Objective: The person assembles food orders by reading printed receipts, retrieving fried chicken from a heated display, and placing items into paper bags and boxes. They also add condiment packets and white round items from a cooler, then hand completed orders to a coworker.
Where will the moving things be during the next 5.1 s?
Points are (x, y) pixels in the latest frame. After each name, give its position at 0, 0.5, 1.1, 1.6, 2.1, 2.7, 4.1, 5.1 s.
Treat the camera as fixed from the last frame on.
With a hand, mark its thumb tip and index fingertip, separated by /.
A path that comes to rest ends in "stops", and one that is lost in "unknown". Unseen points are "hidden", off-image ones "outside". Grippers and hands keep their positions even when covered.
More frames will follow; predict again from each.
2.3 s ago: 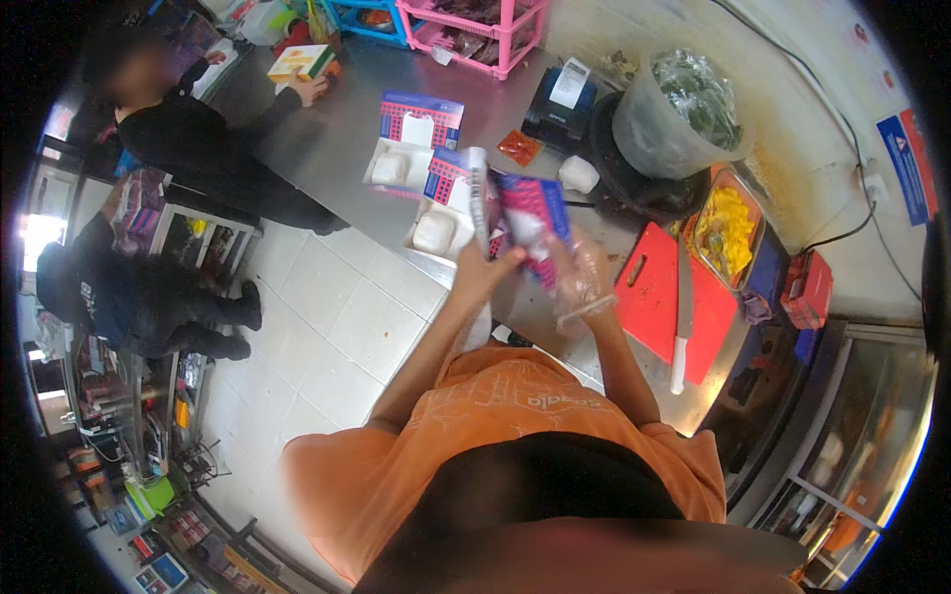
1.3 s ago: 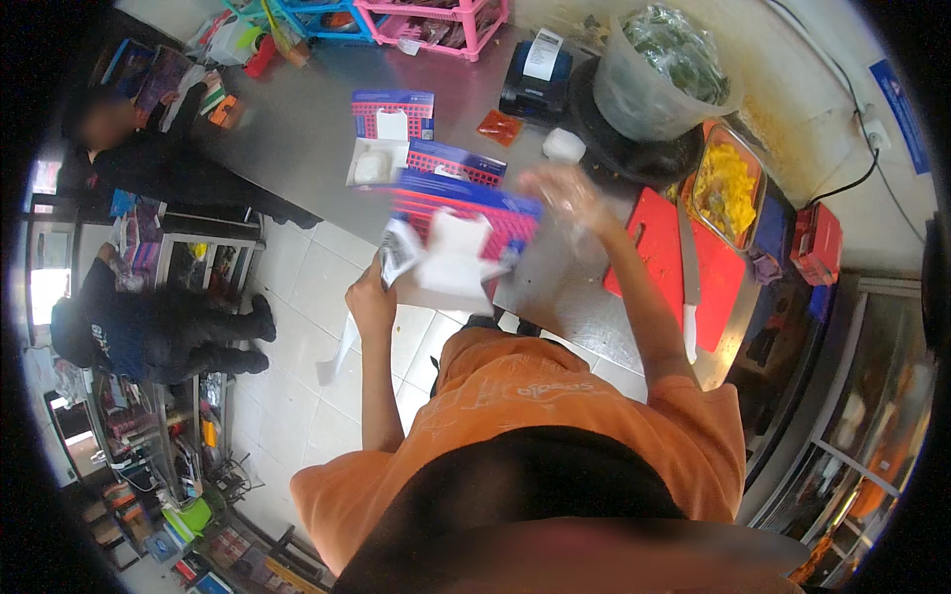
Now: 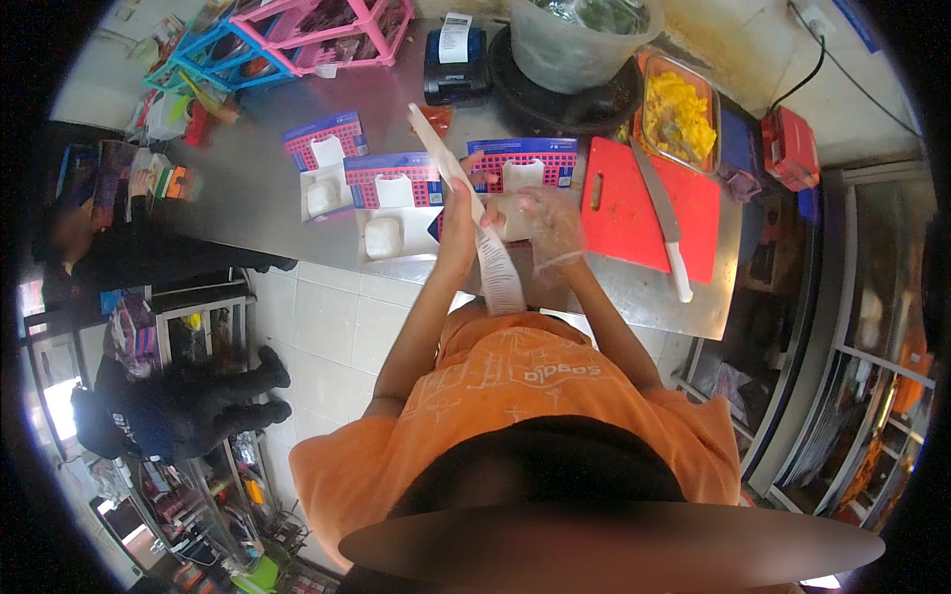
long printed receipts: (473, 208) (511, 153) (515, 89) (537, 72) (529, 73) (511, 79) (464, 198) (452, 191)
pink and blue takeaway box: (520, 186) (557, 169) (557, 169) (557, 169) (557, 169) (557, 169) (518, 171) (539, 166)
white wrapped rice ball: (514, 217) hidden hidden (523, 195) stops
metal scoop: hidden (665, 137) (675, 141) (701, 132) (668, 137) (676, 137) (571, 196) (550, 171)
portion of scrambled egg: hidden hidden hidden hidden hidden hidden (566, 187) (504, 194)
left hand: (471, 182)/(477, 162) (536, 158)/(542, 132) (471, 57)/(543, 64) (489, 34)/(557, 38) (474, 37)/(550, 36) (445, 40)/(525, 24) (472, 204)/(466, 204) (452, 174)/(466, 161)
right hand: (513, 216)/(524, 187) (535, 216)/(525, 217) (688, 153)/(694, 155) (705, 141)/(705, 147) (674, 145)/(675, 147) (681, 147)/(677, 146) (578, 215)/(568, 209) (555, 203)/(550, 196)

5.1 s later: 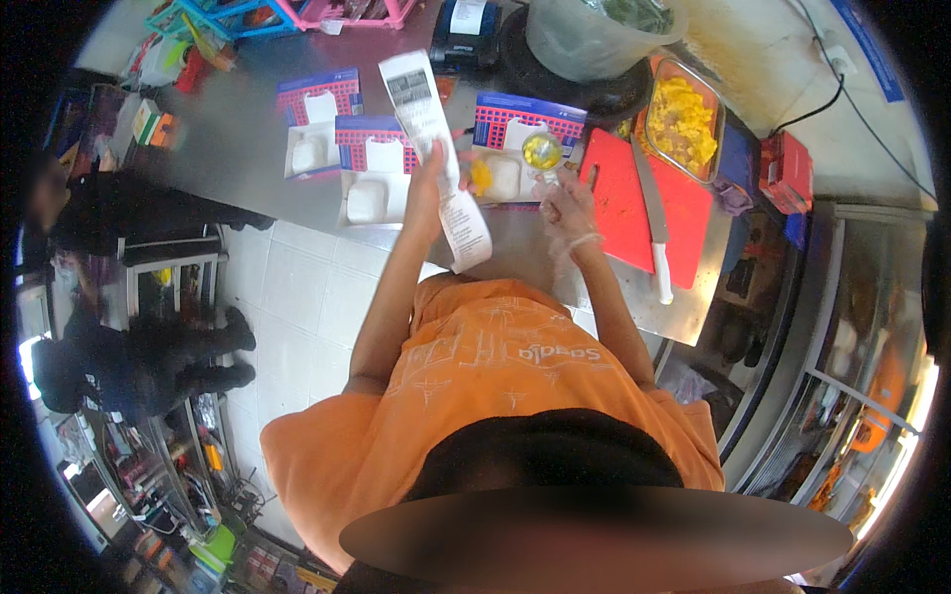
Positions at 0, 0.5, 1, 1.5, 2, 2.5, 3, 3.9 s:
long printed receipts: (440, 160) (452, 101) (456, 92) (442, 85) (407, 108) (300, 191) (362, 222) (391, 224)
metal scoop: (542, 154) (538, 171) (593, 145) (698, 127) (659, 146) (687, 149) (587, 111) (435, 155)
portion of scrambled egg: hidden hidden hidden hidden hidden hidden (582, 106) (394, 186)
left hand: (442, 143)/(458, 133) (399, 9)/outside (411, 4)/outside (436, 47)/(446, 47) (401, 71)/(410, 68) (301, 166)/(303, 166) (362, 211)/(352, 207) (382, 195)/(390, 199)
right hand: (542, 187)/(537, 180) (544, 205)/(528, 208) (601, 173)/(585, 175) (697, 141)/(695, 139) (661, 151)/(656, 148) (687, 153)/(683, 144) (606, 147)/(596, 127) (456, 196)/(448, 174)

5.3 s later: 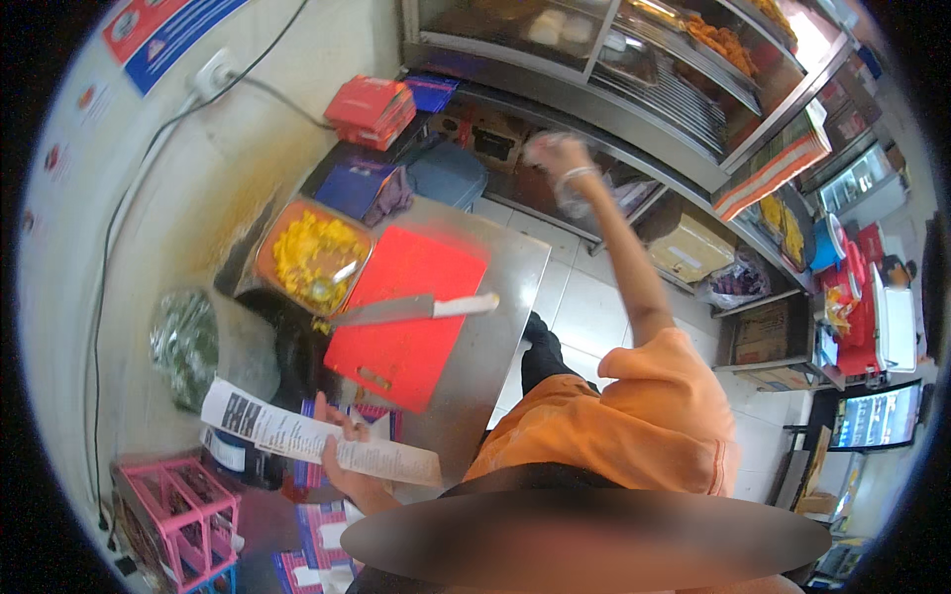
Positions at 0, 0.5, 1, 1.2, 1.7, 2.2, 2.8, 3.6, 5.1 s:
long printed receipts: (315, 438) (475, 164) (467, 136) (466, 148) (447, 320) outside outside outside (523, 236)
fried chicken drumstick: hidden hidden hidden hidden hidden (456, 321) (331, 539) (328, 572) hidden
left hand: (329, 439)/(318, 399) (440, 150)/(476, 137) (452, 133)/(473, 123) (446, 134)/(462, 130) (408, 360)/(429, 269) outside/(422, 576) outside outside (474, 214)/(489, 188)
right hand: (531, 153)/(532, 150) (657, 15)/(661, 5) outside outside (645, 14)/(655, 12) (430, 304)/(413, 333) (312, 547)/(304, 542) (344, 573)/(319, 568) (733, 66)/(735, 64)

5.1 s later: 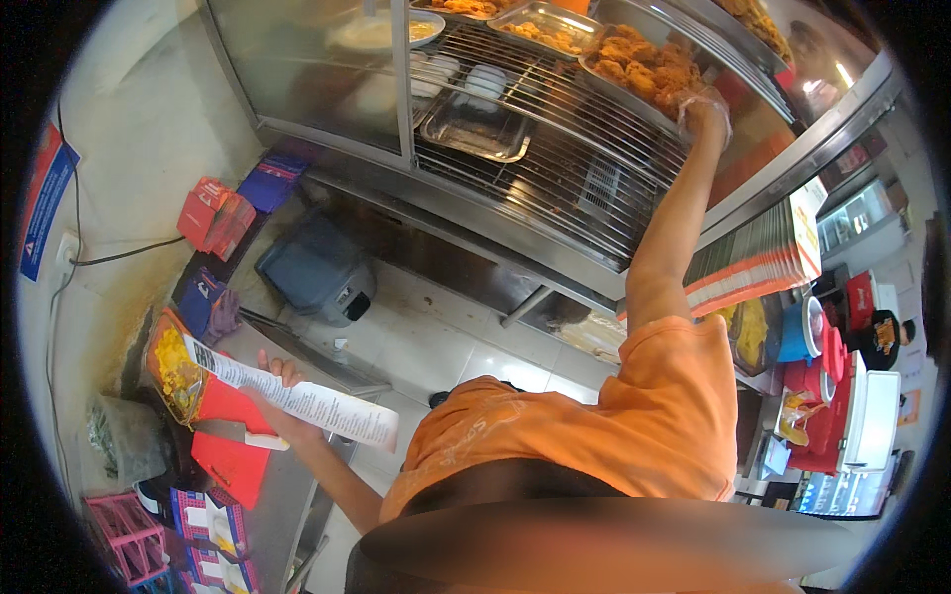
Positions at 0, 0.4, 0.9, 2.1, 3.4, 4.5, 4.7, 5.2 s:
long printed receipts: (294, 398) (295, 399) (281, 438) (293, 415) (297, 429) (314, 513) (327, 573) outside
fried chicken piece: hidden hidden hidden hidden hidden (349, 186) (245, 423) (201, 497)
fried chicken piece: hidden hidden hidden hidden hidden (394, 222) (276, 422) (237, 498)
left hand: (239, 385)/(261, 348) (244, 386)/(264, 351) (235, 434)/(248, 398) (244, 409)/(257, 376) (253, 422)/(266, 393) (290, 524)/(292, 497) (312, 583)/(308, 560) outside
right hand: (685, 99)/(691, 95) (683, 69)/(686, 62) (672, 52)/(673, 46) (624, 43)/(630, 42) (609, 38)/(614, 38) (376, 195)/(374, 185) (250, 408)/(251, 403) (206, 493)/(202, 486)

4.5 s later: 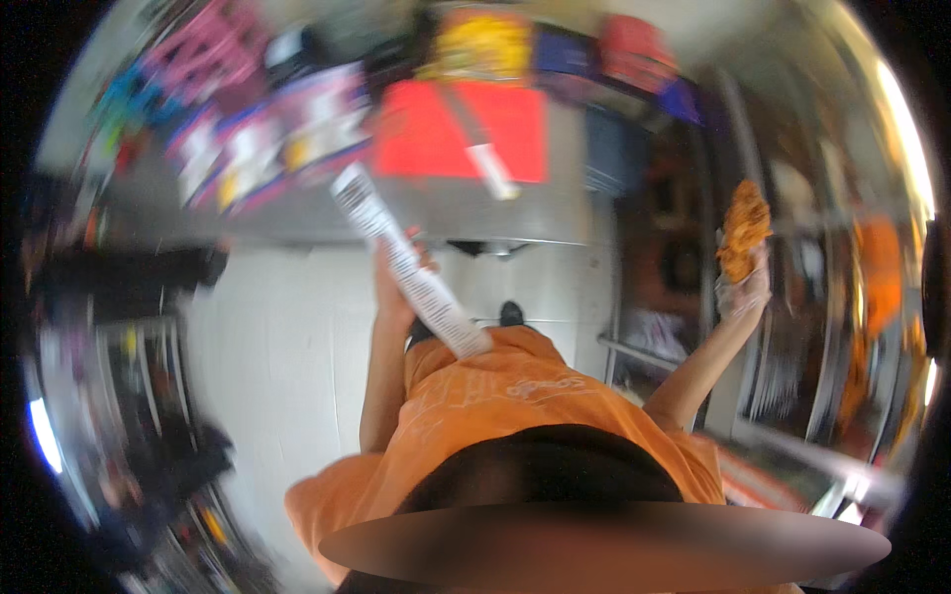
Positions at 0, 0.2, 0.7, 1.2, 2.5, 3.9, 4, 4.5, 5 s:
long printed receipts: (406, 264) (318, 301) (228, 314) (184, 220) (147, 126) (146, 143) (149, 143) (153, 117) (142, 65)
fried chicken piece: (747, 212) (491, 157) (328, 120) stops
fried chicken piece: (736, 258) (524, 196) (372, 167) (270, 159) stops
black pen: hidden hidden hidden (294, 121) (326, 70) (165, 157) (165, 160) hidden hidden
left hand: (374, 241)/(411, 232) (292, 287)/(321, 272) (205, 308)/(223, 290) (169, 208)/(187, 200) (131, 132)/(165, 111) (128, 139)/(158, 113) (130, 134)/(161, 109) (155, 109)/(167, 100) (178, 3)/outside
right hand: (755, 241)/(748, 229) (526, 163)/(513, 158) (335, 124)/(340, 117) (274, 185)/(269, 178) (313, 72)/(324, 69) (142, 163)/(139, 154) (147, 154)/(145, 145) outside outside

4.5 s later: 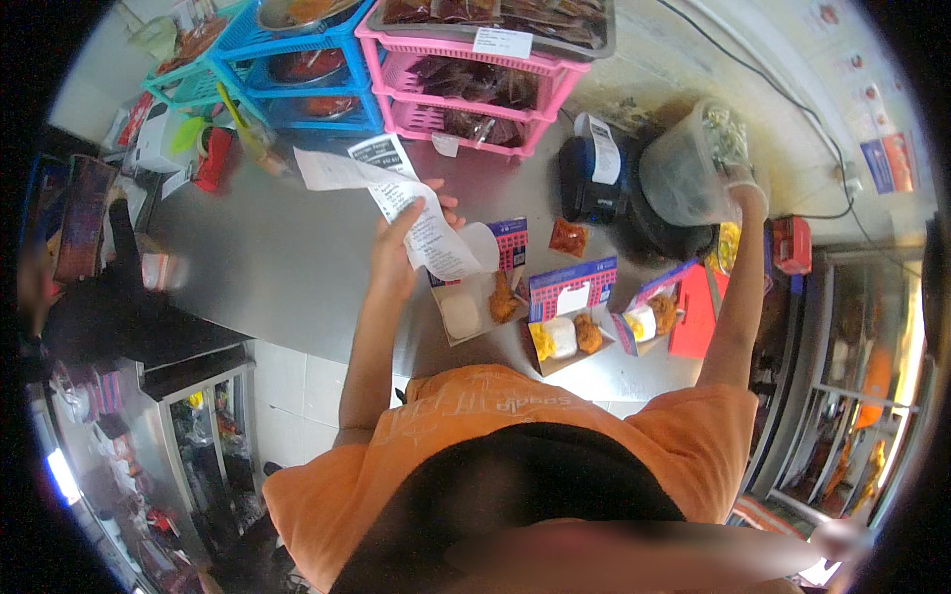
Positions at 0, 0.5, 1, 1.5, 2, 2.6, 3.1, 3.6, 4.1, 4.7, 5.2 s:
long printed receipts: (404, 205) (326, 47) (333, 97) (562, 300) (457, 277) (433, 285) (434, 287) (463, 282) (437, 280) (424, 278) (397, 249)
black pen: hidden hidden hidden (715, 285) (602, 323) (584, 305) (575, 309) (609, 344) (522, 389) (537, 366) (503, 367)
red sauce packet: hidden hidden (420, 107) (575, 341) (560, 333) hidden hidden hidden hidden hidden hidden
clear packet of greens: hidden hidden (730, 154) (692, 268) (574, 331) (567, 314) (556, 311) (560, 364) hidden hidden hidden
left hand: (424, 198)/(435, 179) outside (389, 112)/(367, 96) (568, 334)/(558, 306) (494, 297)/(490, 273) (466, 299)/(465, 282) (462, 298)/(468, 283) (408, 270)/(504, 242) (347, 234)/(471, 183) (331, 221)/(444, 163) (286, 185)/(394, 125)
right hand: (719, 175)/(723, 167) (724, 174)/(733, 166) (735, 162)/(743, 159) (705, 276)/(706, 276) (593, 326)/(597, 318) (590, 320)/(592, 305) (579, 320)/(574, 311) (634, 361)/(624, 333) (541, 376)/(531, 353) (548, 386)/(539, 379) (516, 396)/(509, 386)

